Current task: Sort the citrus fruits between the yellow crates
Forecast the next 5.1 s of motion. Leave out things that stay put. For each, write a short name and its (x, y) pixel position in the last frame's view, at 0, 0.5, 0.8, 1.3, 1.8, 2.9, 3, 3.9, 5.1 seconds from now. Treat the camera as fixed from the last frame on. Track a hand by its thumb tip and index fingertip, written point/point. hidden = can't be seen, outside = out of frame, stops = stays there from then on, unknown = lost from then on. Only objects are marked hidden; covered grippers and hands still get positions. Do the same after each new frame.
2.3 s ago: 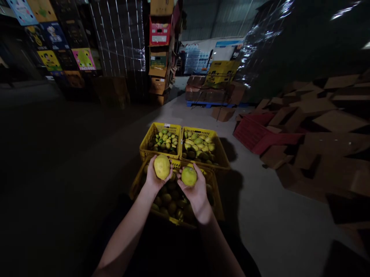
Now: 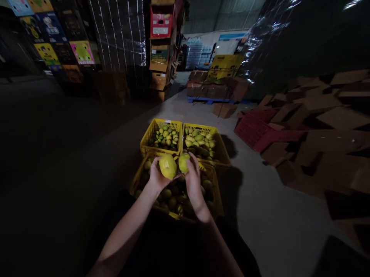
large yellow citrus fruit: (168, 166) (164, 173) (179, 167) (183, 168) (187, 170) (200, 185) (198, 176) (198, 169) (209, 190)
green citrus fruit: (184, 163) (164, 158) (154, 160) (159, 160) (166, 164) (165, 174) (163, 165) (159, 162) hidden
left hand: (164, 157)/(171, 156) (160, 153)/(167, 155) (145, 148)/(156, 153) (155, 153)/(160, 154) (163, 157)/(169, 157) (168, 159)/(170, 165) (163, 157)/(169, 156) (157, 156)/(162, 154) (150, 162)/(150, 162)
right hand: (181, 162)/(184, 153) (161, 178)/(166, 162) (173, 172)/(184, 158) (187, 163)/(183, 160) (191, 164)/(189, 162) (207, 177)/(195, 173) (204, 164)/(192, 163) (203, 160)/(196, 159) (212, 179)/(205, 180)

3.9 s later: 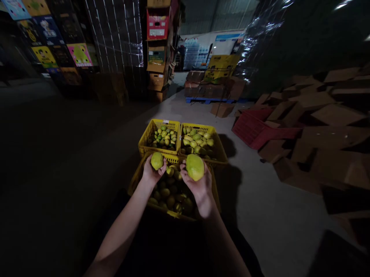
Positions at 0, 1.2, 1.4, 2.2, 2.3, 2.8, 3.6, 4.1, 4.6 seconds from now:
large yellow citrus fruit: (195, 167) (207, 188) (188, 204) (187, 206) (187, 206) (187, 206) hidden hidden hidden
large yellow citrus fruit: hidden hidden hidden hidden hidden hidden hidden (221, 182) (208, 172)
left hand: (154, 155)/(160, 153) (148, 161)/(148, 161) (152, 163)/(152, 163) (151, 162)/(153, 163) (152, 161)/(154, 163) (151, 158)/(153, 161) (166, 175)/(166, 178) (174, 192)/(173, 195) (179, 167)/(174, 165)
right hand: (199, 158)/(192, 157) (208, 176)/(202, 178) (186, 209)/(187, 193) (190, 191)/(189, 191) (189, 196)/(189, 192) (187, 183)/(185, 177) (182, 187)/(181, 184) (223, 170)/(209, 174) (210, 170)/(208, 166)

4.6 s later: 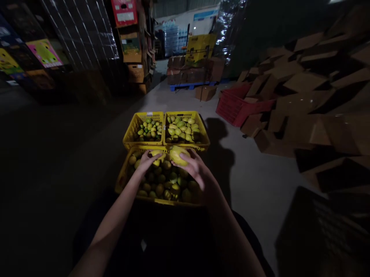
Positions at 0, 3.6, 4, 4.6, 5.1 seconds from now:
large yellow citrus fruit: (179, 155) hidden hidden (169, 157) (164, 156)
small yellow citrus fruit: (156, 155) (140, 156) (138, 156) (144, 153) (142, 150)
left hand: (160, 156)/(156, 155) (139, 149)/(139, 150) (138, 151)/(138, 148) (141, 150)/(149, 150) (139, 143)/(145, 149)

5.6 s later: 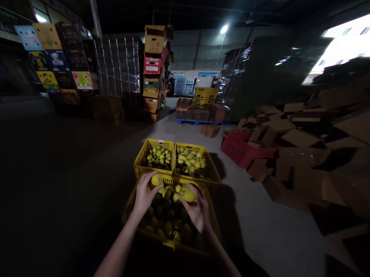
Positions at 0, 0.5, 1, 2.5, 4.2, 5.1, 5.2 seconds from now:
large yellow citrus fruit: (187, 193) (186, 195) hidden (177, 180) (180, 194) (176, 193) (176, 193)
small yellow citrus fruit: (157, 180) (159, 182) (161, 187) (162, 176) (157, 186) stops
left hand: (161, 184)/(157, 173) (165, 188)/(160, 174) (168, 192)/(162, 178) (166, 181)/(160, 170) (155, 176)/(160, 180) (159, 177)/(161, 175) (159, 176)/(160, 176)

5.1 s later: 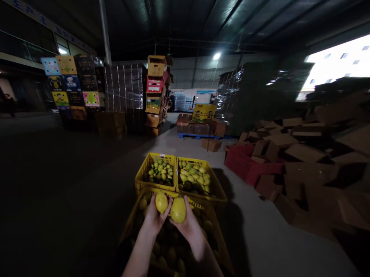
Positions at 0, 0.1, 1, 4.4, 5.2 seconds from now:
right hand: (181, 196)/(175, 196) (182, 197)/(176, 197) (187, 202)/(186, 200) (200, 235)/(200, 233) (176, 222)/(181, 218)

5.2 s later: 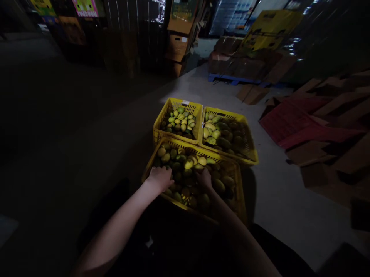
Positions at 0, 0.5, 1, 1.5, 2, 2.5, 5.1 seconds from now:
yellow-green citrus fruit: hidden hidden (262, 191) (250, 182) (247, 186) (255, 180) (198, 160)
pale green citrus fruit: hidden hidden hidden hidden (212, 179) (222, 167) (220, 177)
left hand: (174, 181)/(169, 173) (177, 178)/(173, 172) (166, 180)/(170, 178) (177, 173)/(177, 159) (220, 177)/(214, 172) (235, 185)/(222, 155) (192, 153)/(195, 153)

